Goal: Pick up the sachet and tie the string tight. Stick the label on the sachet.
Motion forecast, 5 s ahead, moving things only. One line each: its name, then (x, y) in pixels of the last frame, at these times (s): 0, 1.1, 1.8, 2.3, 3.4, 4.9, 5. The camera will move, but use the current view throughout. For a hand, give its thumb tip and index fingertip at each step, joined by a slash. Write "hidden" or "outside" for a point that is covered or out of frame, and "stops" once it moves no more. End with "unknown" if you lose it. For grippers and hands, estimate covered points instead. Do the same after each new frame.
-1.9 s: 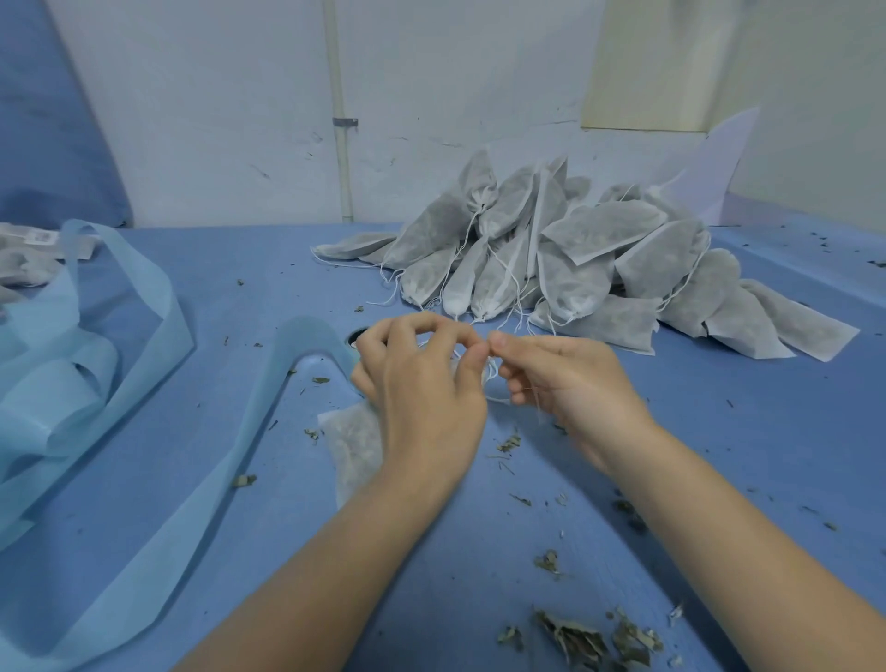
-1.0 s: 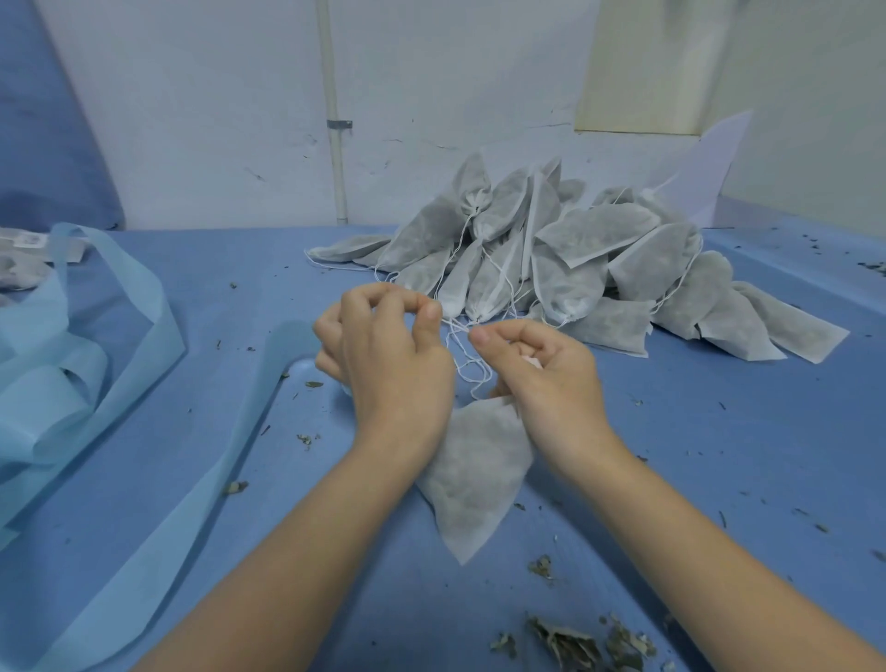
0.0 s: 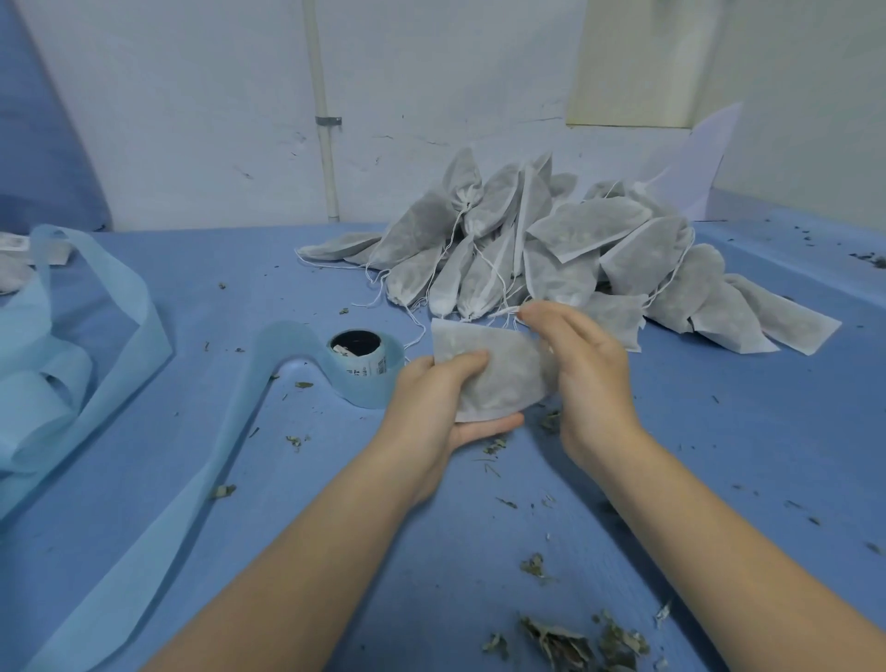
white drawstring sachet: (496, 370) (396, 315) (315, 305) (320, 310) (312, 316) (366, 305) (371, 309)
small white printed label: hidden hidden hidden hidden (372, 370) (391, 324) (395, 322)
left hand: (487, 357)/(487, 363) (366, 290)/(363, 325) (280, 291)/(276, 314) (284, 296)/(281, 320) (273, 304)/(278, 338) (362, 300)/(344, 317) (378, 302)/(361, 318)
right hand: (518, 309)/(519, 312) (485, 300)/(467, 296) (329, 380)/(347, 336) (372, 391)/(364, 334) (365, 377)/(370, 351) (379, 340)/(393, 333) (386, 332)/(398, 324)

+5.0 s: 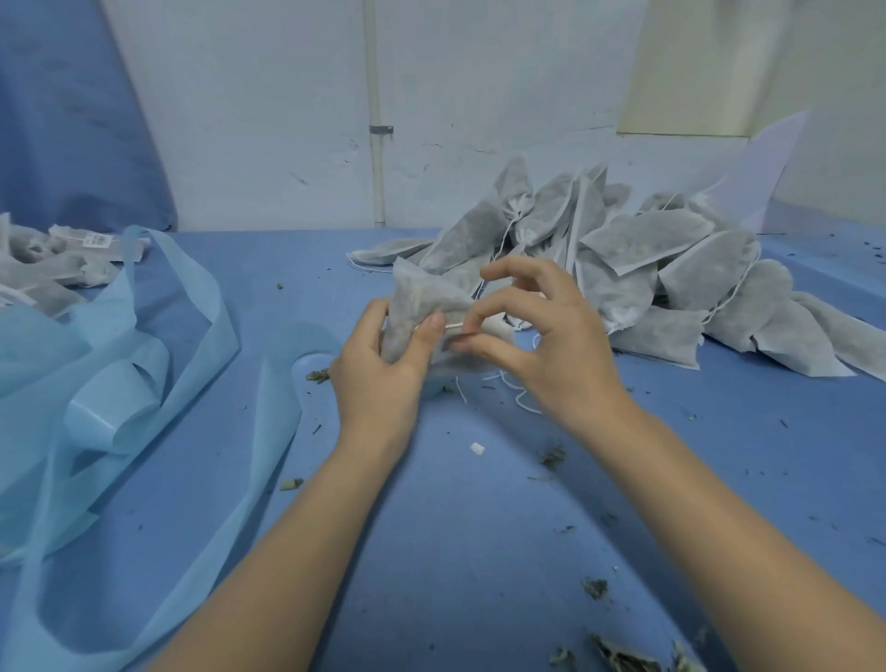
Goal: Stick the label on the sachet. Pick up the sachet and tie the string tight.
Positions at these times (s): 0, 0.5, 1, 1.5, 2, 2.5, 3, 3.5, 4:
white drawstring sachet: (438, 316) (461, 331) (477, 343) (450, 341) (289, 178) hidden hidden hidden hidden
white drawstring sachet: (616, 292) (616, 292) (616, 292) (616, 292) (616, 292) (616, 292) (621, 290) (601, 297) (591, 352)
small white printed label: (460, 330) (465, 335) (484, 336) (439, 331) (285, 162) hidden hidden hidden hidden
left hand: (445, 309)/(427, 324) (454, 311)/(451, 323) (489, 364)/(480, 333) (421, 292)/(439, 314) (369, 295)/(413, 315) (471, 339)/(495, 373) (547, 358)/(572, 361) (540, 346)/(551, 322) (590, 384)/(595, 276)
right hand: (451, 339)/(463, 332) (460, 336)/(474, 319) (478, 299)/(487, 296) (443, 334)/(484, 272) (334, 198)/(372, 212) (425, 258)/(415, 265) (580, 317)/(610, 336) (627, 304)/(625, 303) (590, 338)/(588, 345)

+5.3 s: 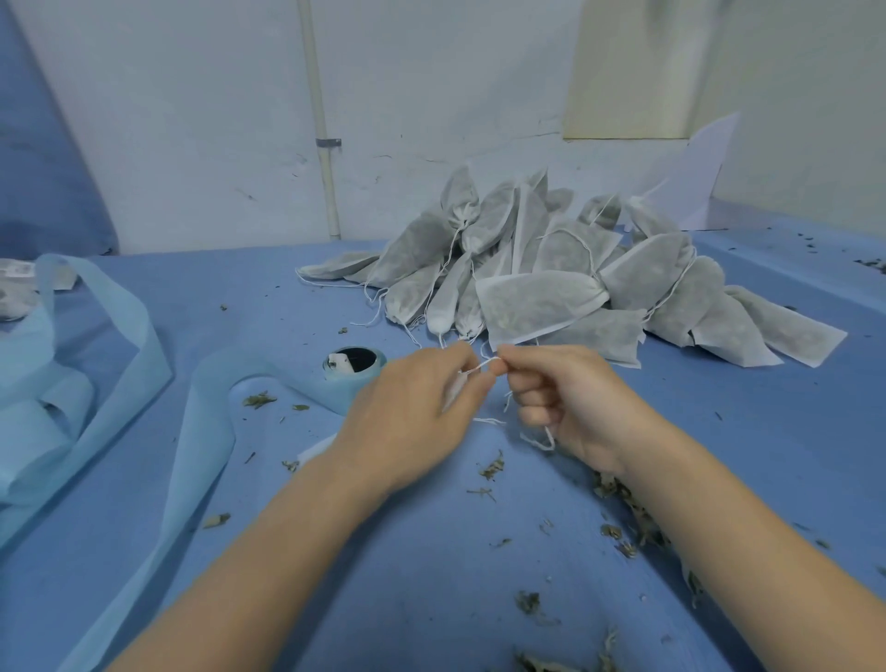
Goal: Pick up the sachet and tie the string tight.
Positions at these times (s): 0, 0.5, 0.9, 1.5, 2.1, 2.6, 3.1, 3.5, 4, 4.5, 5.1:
white drawstring sachet: (330, 449) (381, 490) (347, 475) (344, 471) (366, 475) (342, 467) (338, 473) (335, 474) (329, 472) (455, 510) (477, 472)
left hand: (491, 365)/(478, 386) (460, 350)/(461, 353) (456, 345)/(458, 359) (442, 349)/(454, 357) (456, 353)/(476, 360) (459, 364)/(463, 371) (440, 354)/(455, 366) (443, 366)/(454, 355) (447, 368)/(447, 375) (456, 339)/(464, 358) (451, 325)/(452, 335)
right hand: (494, 350)/(491, 377) (493, 374)/(456, 314) (481, 385)/(433, 319) (448, 386)/(448, 362) (457, 365)/(459, 378) (466, 375)/(464, 380) (457, 380)/(452, 381) (466, 374)/(455, 376) (466, 365)/(461, 370) (464, 351)/(462, 364) (491, 320)/(490, 326)

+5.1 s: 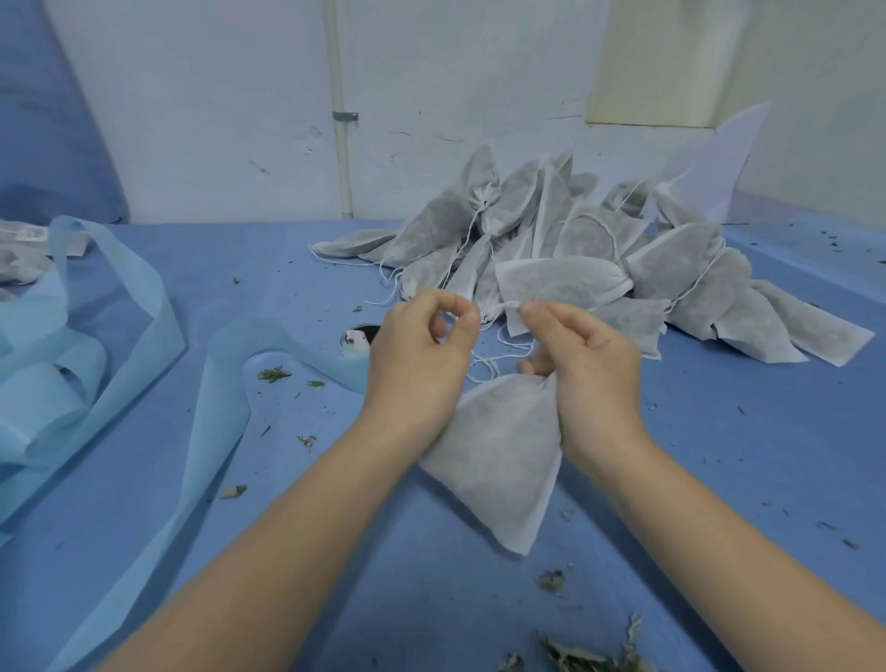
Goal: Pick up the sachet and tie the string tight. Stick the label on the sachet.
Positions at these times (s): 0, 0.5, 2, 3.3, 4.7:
white drawstring sachet: (501, 454) (506, 385) (330, 293) (355, 313) (404, 311)
label roll with blue backing: (363, 352) (363, 352) (376, 353) (379, 368) (384, 362)
small white printed label: hidden hidden hidden (388, 368) (420, 328)
left hand: (476, 305)/(478, 315) (510, 378)/(506, 364) (307, 272)/(301, 279) (330, 294)/(307, 303) (413, 300)/(389, 269)
right hand: (517, 301)/(517, 307) (536, 306)/(534, 309) (347, 384)/(361, 343) (380, 377)/(395, 356) (415, 326)/(438, 316)

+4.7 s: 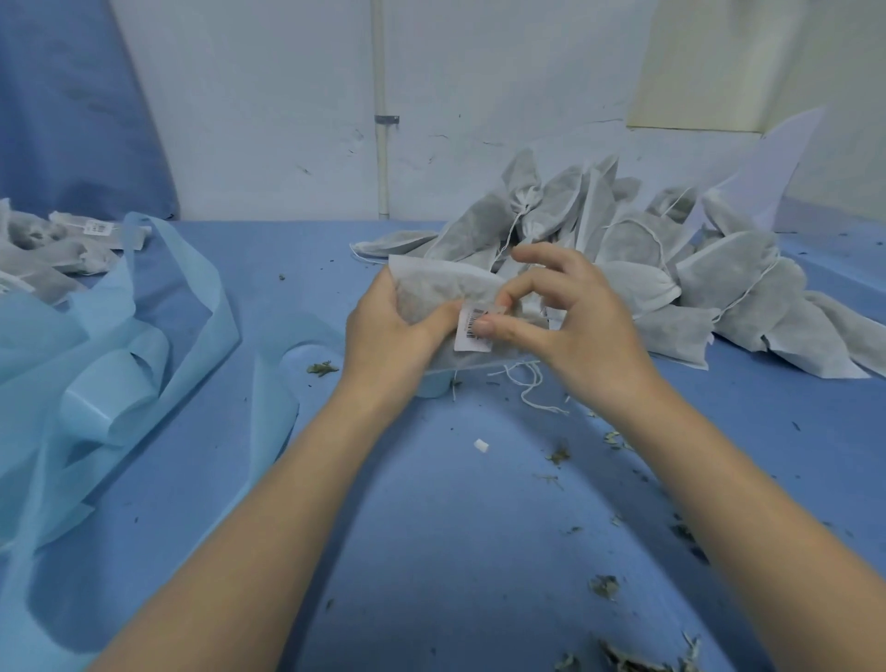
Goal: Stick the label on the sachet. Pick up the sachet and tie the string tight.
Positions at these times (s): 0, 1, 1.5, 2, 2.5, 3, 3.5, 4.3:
white drawstring sachet: (457, 312) (476, 321) (450, 290) hidden hidden hidden hidden hidden
white drawstring sachet: (623, 288) (623, 288) (623, 288) (623, 288) (623, 288) (621, 281) (592, 316) (567, 353)
small white printed label: (475, 328) (491, 311) (456, 273) hidden hidden hidden hidden hidden
left hand: (466, 301)/(444, 269) (500, 305)/(469, 287) (397, 265)/(401, 289) (392, 250)/(436, 273) (576, 342)/(586, 343) (606, 311)/(599, 245) (605, 345)/(583, 303) (588, 352)/(584, 302)
right hand: (469, 326)/(494, 317) (490, 291)/(491, 274) (468, 280)/(517, 274) (340, 176)/(316, 196) (554, 274)/(547, 271) (639, 299)/(638, 294) (637, 278)/(615, 276) (601, 298)/(616, 354)

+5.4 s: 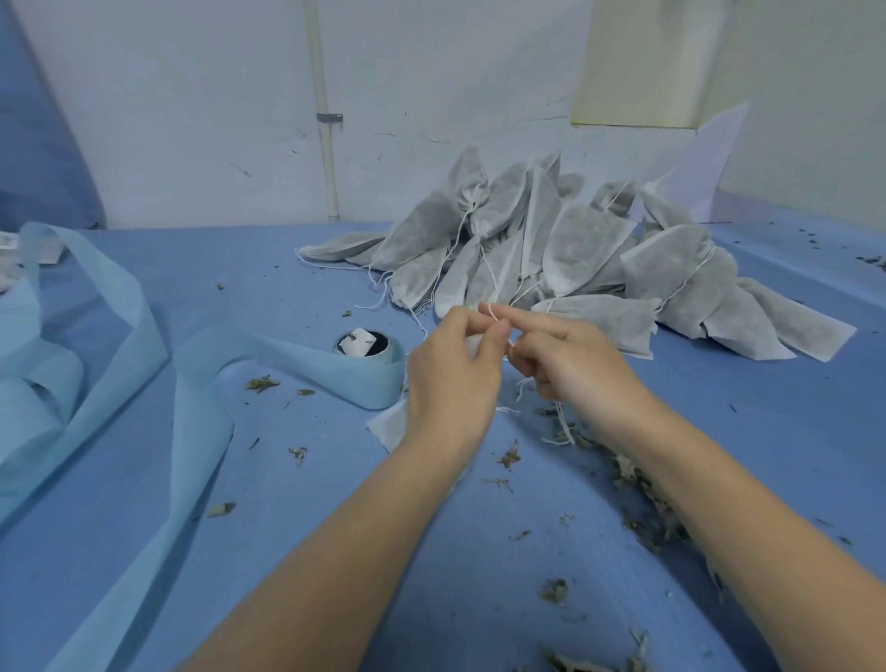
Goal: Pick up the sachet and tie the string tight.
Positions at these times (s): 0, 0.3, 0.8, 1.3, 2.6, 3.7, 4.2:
white drawstring sachet: (408, 432) (413, 440) (413, 434) (392, 427) (387, 424) (530, 416) (522, 364)
left hand: (500, 315)/(502, 331) (481, 315)/(494, 327) (512, 326)/(534, 334) (495, 325)/(498, 335) (495, 303)/(502, 305) (499, 288)/(487, 294) (511, 335)/(519, 337)
right hand: (521, 343)/(473, 305) (507, 330)/(527, 324) (509, 338)/(518, 355) (507, 340)/(506, 347) (513, 306)/(503, 319) (554, 278)/(546, 284) (549, 289)/(551, 296)

